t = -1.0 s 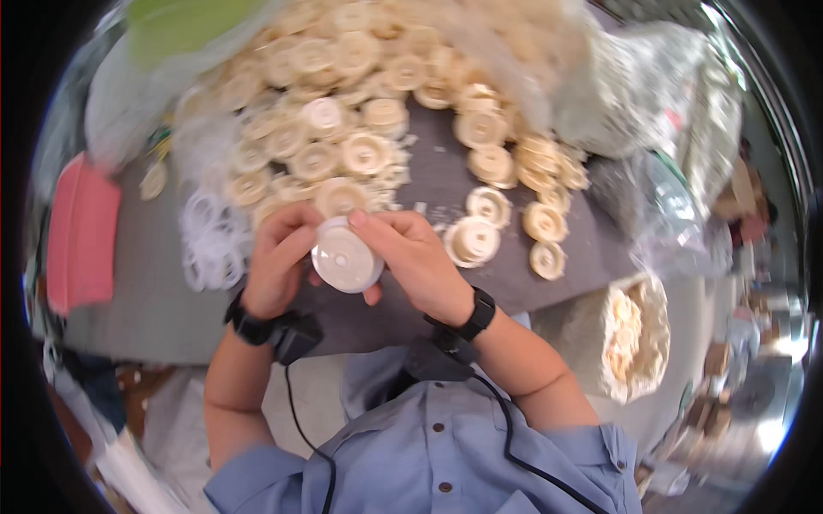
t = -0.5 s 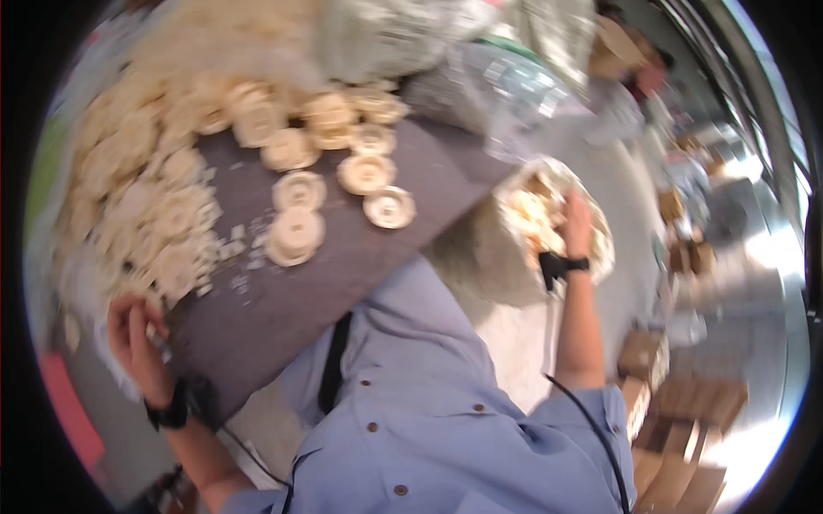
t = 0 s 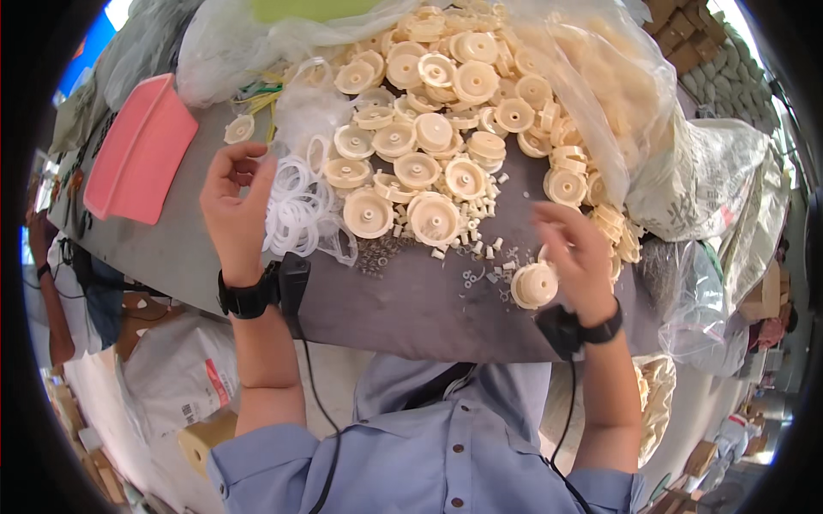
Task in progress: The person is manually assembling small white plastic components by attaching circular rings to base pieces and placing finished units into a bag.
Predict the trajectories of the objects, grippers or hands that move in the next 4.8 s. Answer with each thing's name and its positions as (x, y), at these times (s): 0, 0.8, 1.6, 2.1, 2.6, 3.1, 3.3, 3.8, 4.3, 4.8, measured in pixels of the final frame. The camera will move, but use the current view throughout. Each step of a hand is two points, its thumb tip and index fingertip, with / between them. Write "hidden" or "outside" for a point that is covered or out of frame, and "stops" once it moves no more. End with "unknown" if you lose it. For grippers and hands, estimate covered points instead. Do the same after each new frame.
cream plastic wheel base: (347, 171) (376, 155) (448, 198) (421, 224) (420, 269) hidden hidden hidden hidden hidden
thin white plastic ring: hidden (308, 150) (451, 196) (422, 217) (423, 265) hidden hidden hidden hidden hidden
cream plastic wheel base: (393, 139) (393, 139) (393, 139) (393, 139) (393, 139) (393, 139) (393, 139) (393, 139) (390, 140) (441, 217)
thin white plastic ring: hidden hidden hidden hidden hidden hidden hidden hidden (290, 180) (302, 217)
left hand: (258, 155)/(254, 144) (301, 163)/(301, 150) (395, 205)/(397, 180) (387, 204)/(389, 191) (404, 222)/(411, 210) (382, 192)/(399, 186) (363, 187)/(377, 183) (319, 177)/(313, 163) (298, 182)/(295, 174) (306, 223)/(304, 208)
right hand: (542, 234)/(542, 210) (396, 166)/(395, 163) (473, 212)/(464, 206) (454, 236)/(438, 242) (454, 231)/(434, 267) (678, 388)/(660, 391) (663, 383)/(647, 389) (510, 223)/(504, 207) (406, 143)/(402, 139) (474, 226)/(469, 216)

